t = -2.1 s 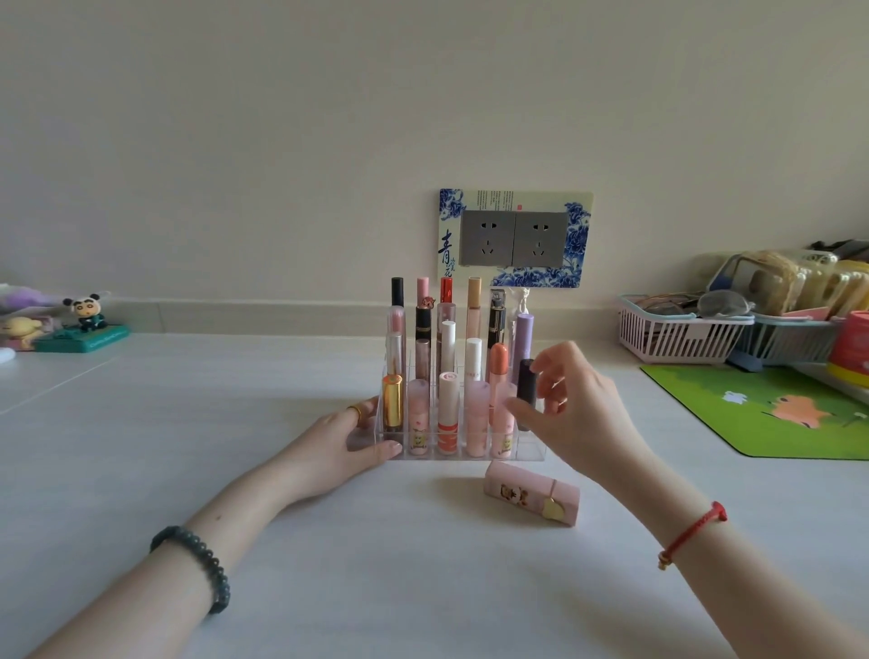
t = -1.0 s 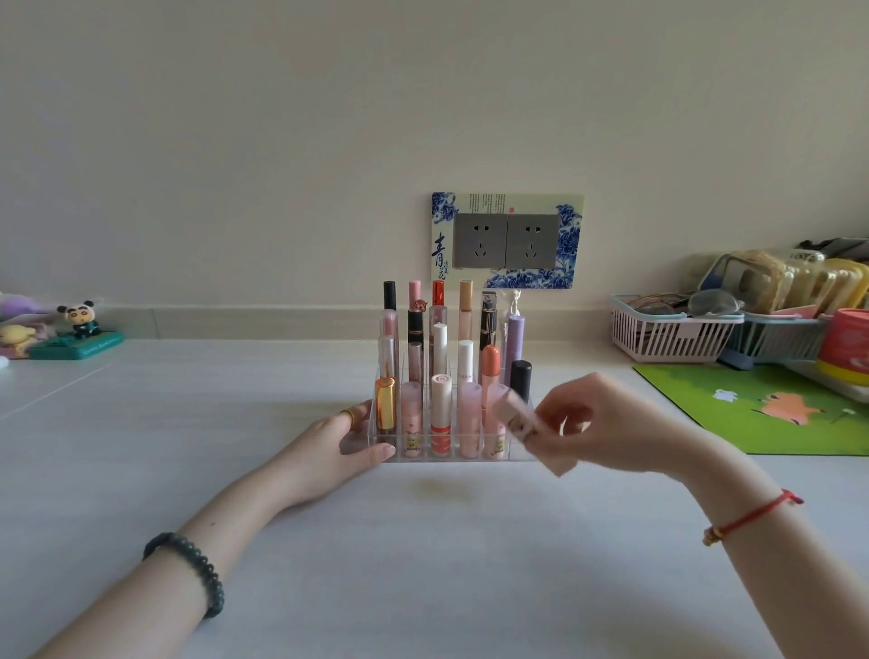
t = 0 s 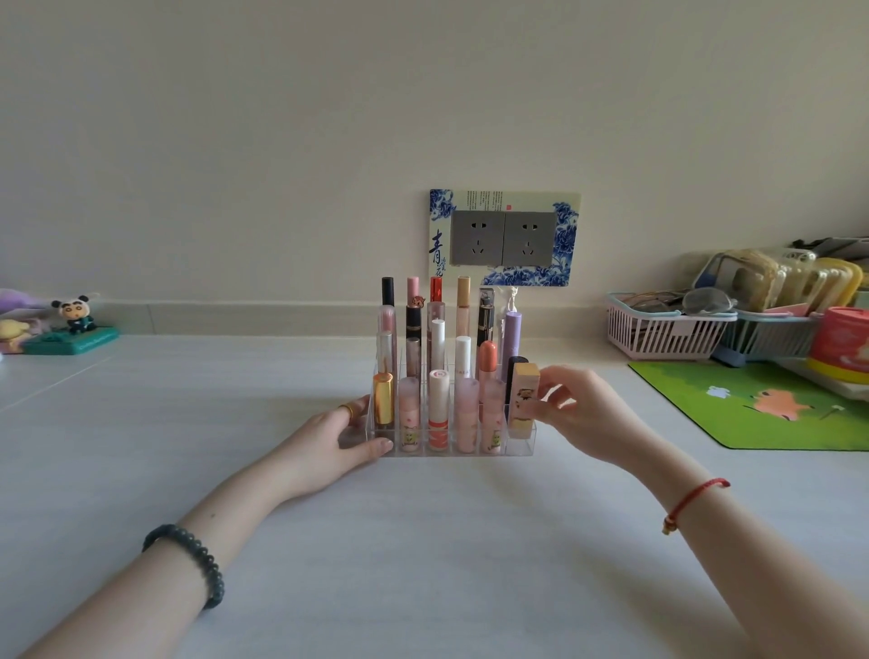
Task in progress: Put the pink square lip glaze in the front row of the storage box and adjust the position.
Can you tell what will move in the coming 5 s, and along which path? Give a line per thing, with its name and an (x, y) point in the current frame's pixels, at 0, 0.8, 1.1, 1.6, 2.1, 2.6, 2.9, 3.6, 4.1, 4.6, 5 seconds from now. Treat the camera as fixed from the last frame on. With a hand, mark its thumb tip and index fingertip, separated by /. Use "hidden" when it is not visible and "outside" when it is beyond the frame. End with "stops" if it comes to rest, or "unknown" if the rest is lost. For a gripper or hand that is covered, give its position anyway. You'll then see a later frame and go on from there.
pink square lip glaze: (523, 401) (519, 413) (520, 413) (510, 418) stops
left hand: (392, 440)/(387, 400) (392, 440)/(387, 401) (392, 440)/(387, 399) (392, 440)/(390, 401) (391, 439)/(392, 402) (392, 438)/(392, 400) (391, 438)/(392, 400) (391, 439)/(391, 402) (393, 440)/(388, 398) (393, 440)/(387, 400) (386, 416)/(365, 384)
right hand: (519, 403)/(513, 392) (518, 387)/(527, 368) (522, 389)/(519, 377) (543, 348)/(535, 340) (503, 350)/(508, 355) (501, 351)/(507, 359) (496, 351)/(501, 354) (495, 332)/(496, 329) (426, 374)/(435, 362) (424, 370)/(436, 368) (442, 351)/(454, 354)

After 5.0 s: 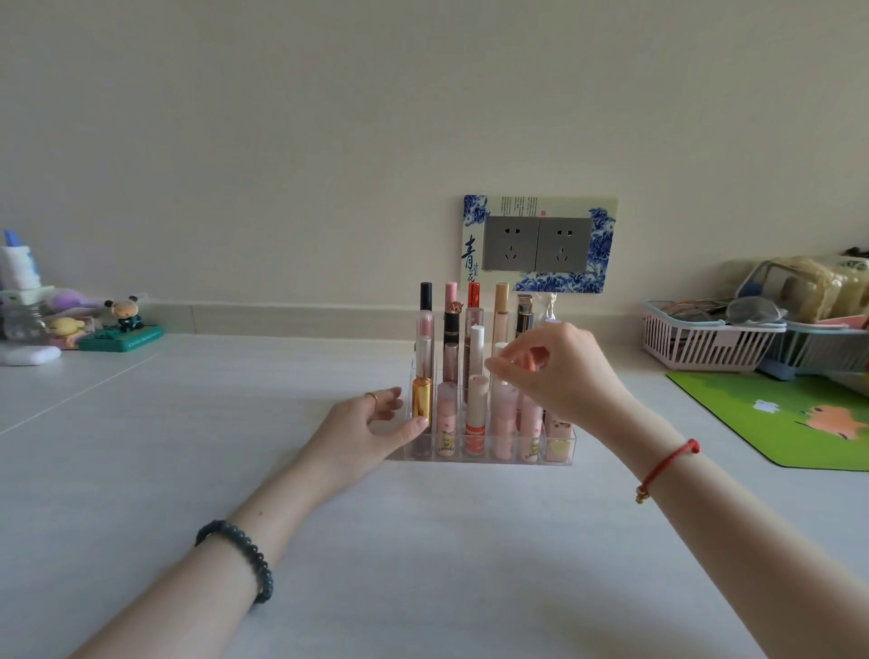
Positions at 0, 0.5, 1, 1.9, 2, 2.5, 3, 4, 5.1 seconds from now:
left hand: (424, 421)/(401, 388) (422, 404)/(408, 386) (429, 407)/(420, 393) (429, 406)/(425, 397) (431, 407)/(427, 398) (425, 401)/(409, 386) (439, 456)/(397, 388) (434, 456)/(407, 406) (436, 456)/(418, 414)
right hand: (483, 357)/(494, 360) (572, 363)/(571, 375) (542, 389)/(546, 376) (488, 387)/(503, 386) (488, 387)/(504, 385) (491, 385)/(508, 382) (523, 393)/(527, 385) (542, 350)/(545, 347) (514, 348)/(519, 354)

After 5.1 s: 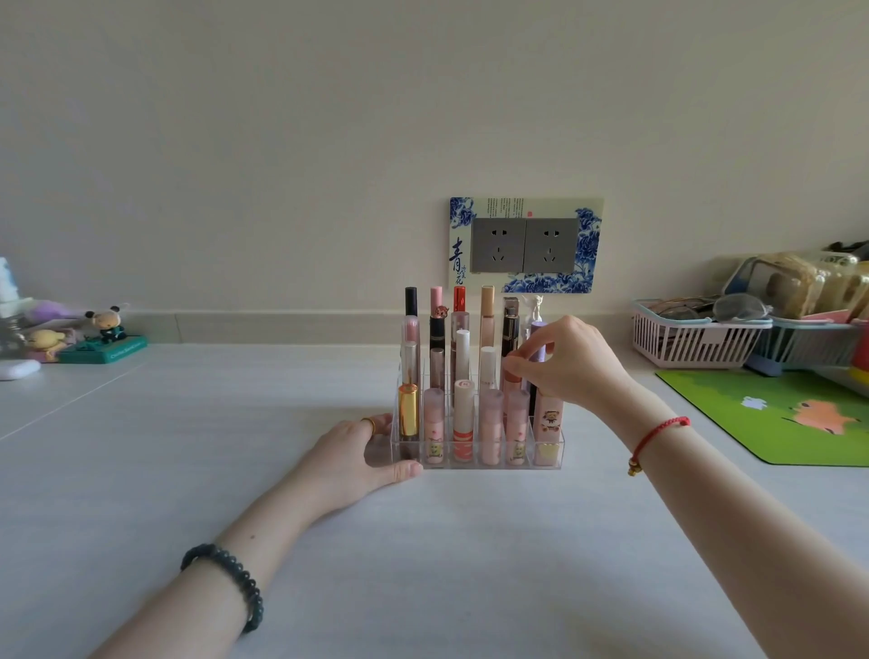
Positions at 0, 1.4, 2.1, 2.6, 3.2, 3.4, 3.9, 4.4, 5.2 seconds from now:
right hand: (500, 352)/(506, 358) (506, 388)/(513, 386) (502, 349)/(512, 351) (502, 350)/(509, 357) (500, 352)/(511, 358) (501, 351)/(514, 359) (573, 363)/(573, 363) (549, 405)/(545, 389) (563, 372)/(553, 363)

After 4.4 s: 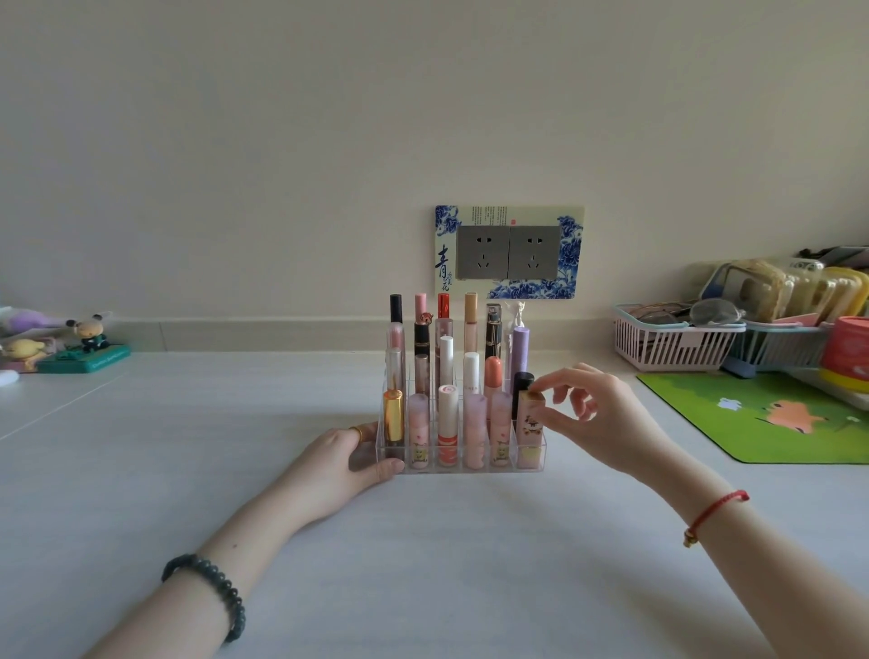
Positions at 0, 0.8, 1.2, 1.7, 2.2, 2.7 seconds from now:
right hand: (530, 409)/(527, 393) (544, 376)/(535, 368) (523, 369)/(508, 368) (509, 375)/(508, 375) stops

